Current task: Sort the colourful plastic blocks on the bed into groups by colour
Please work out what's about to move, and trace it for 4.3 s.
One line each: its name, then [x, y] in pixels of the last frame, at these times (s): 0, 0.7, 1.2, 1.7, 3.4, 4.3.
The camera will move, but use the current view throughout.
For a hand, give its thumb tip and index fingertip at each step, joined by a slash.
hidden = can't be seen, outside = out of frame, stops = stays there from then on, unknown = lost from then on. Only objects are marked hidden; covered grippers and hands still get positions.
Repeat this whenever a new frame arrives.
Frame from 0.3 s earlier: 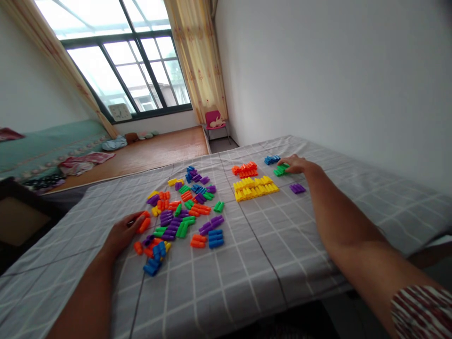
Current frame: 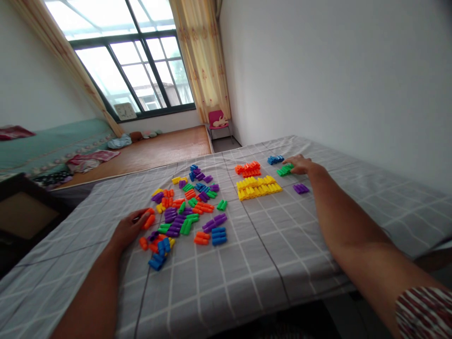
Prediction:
green plastic block: [193, 202] [193, 202] [188, 204] [198, 202] [283, 168] hidden
right hand: [293, 171]/[283, 165] [254, 173]/[247, 171] [192, 207]/[189, 206] [198, 209]/[198, 207] [279, 174]/[278, 168] [296, 158]/[293, 153]

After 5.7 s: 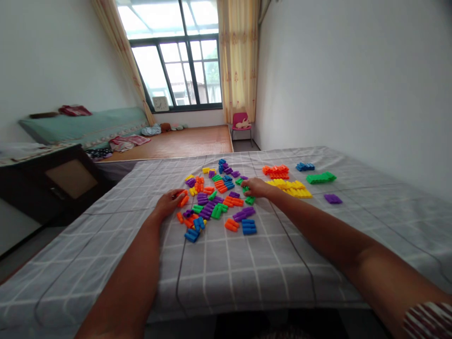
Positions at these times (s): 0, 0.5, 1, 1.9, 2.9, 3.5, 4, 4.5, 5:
green plastic block: [246, 189] [322, 173] [317, 186] [318, 186] [318, 186] [318, 186] [318, 186] [318, 186] hidden
green plastic block: [239, 182] [239, 182] [239, 182] [239, 182] [239, 182] [247, 181] [331, 180] [328, 185] hidden
right hand: [245, 195]/[240, 189] [317, 178]/[314, 171] [320, 190]/[319, 185] [338, 169]/[336, 174] [255, 187]/[251, 185] [247, 185]/[242, 181] [332, 184]/[329, 179] [329, 189]/[329, 185] [287, 187]/[284, 186]

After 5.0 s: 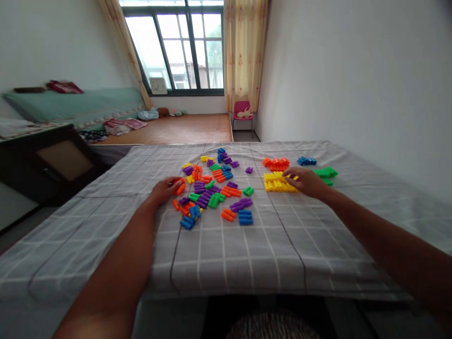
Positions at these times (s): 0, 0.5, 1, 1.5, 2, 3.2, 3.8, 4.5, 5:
green plastic block: [214, 202] [213, 201] [272, 172] [337, 181] [333, 181] hidden hidden hidden hidden
green plastic block: [249, 191] [249, 191] [249, 191] [249, 191] [249, 191] [334, 169] [328, 170] hidden hidden
right hand: [287, 180]/[284, 178] [213, 208]/[210, 198] [271, 178]/[268, 171] [340, 185]/[336, 179] [337, 176]/[334, 171] [330, 174]/[330, 167] [340, 177]/[341, 168] [219, 169]/[214, 165] [220, 166]/[218, 163]

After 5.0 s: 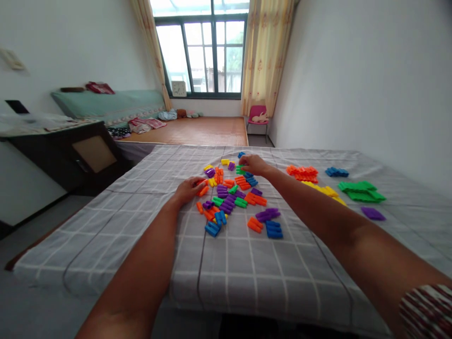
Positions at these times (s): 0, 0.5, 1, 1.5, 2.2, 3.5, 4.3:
green plastic block: [241, 169] [340, 176] [364, 186] hidden hidden hidden hidden
green plastic block: [241, 202] [241, 202] [241, 202] [241, 202] [245, 207] [361, 193] hidden
right hand: [243, 170]/[241, 167] [343, 177]/[345, 176] [369, 192]/[370, 193] [312, 181]/[312, 182] [250, 209]/[240, 208] [360, 196]/[352, 193] [231, 196]/[229, 190]

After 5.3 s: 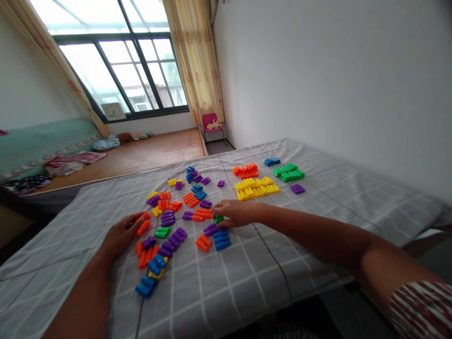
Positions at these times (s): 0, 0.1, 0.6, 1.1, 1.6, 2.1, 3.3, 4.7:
green plastic block: [218, 211] [222, 210] [286, 165] hidden hidden hidden hidden hidden
blue plastic block: [197, 188] [197, 188] [197, 188] [197, 188] [197, 190] [223, 169] [266, 165] hidden

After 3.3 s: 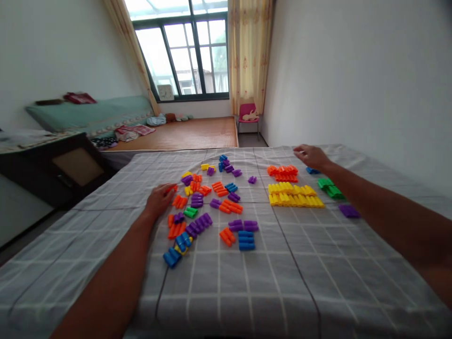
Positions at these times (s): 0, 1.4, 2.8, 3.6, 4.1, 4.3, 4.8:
blue plastic block: [231, 187] [228, 183] [328, 170] hidden hidden hidden hidden
orange plastic block: [197, 179] [197, 179] [197, 179] [210, 189] [257, 165] [277, 159] [272, 175]
orange plastic block: [173, 189] [173, 190] [186, 191] [191, 193] stops
left hand: [175, 190]/[177, 186] [176, 193]/[180, 187] [184, 191]/[187, 187] [176, 194]/[184, 190] stops
right hand: [294, 154]/[293, 153] [232, 183]/[226, 180] unknown

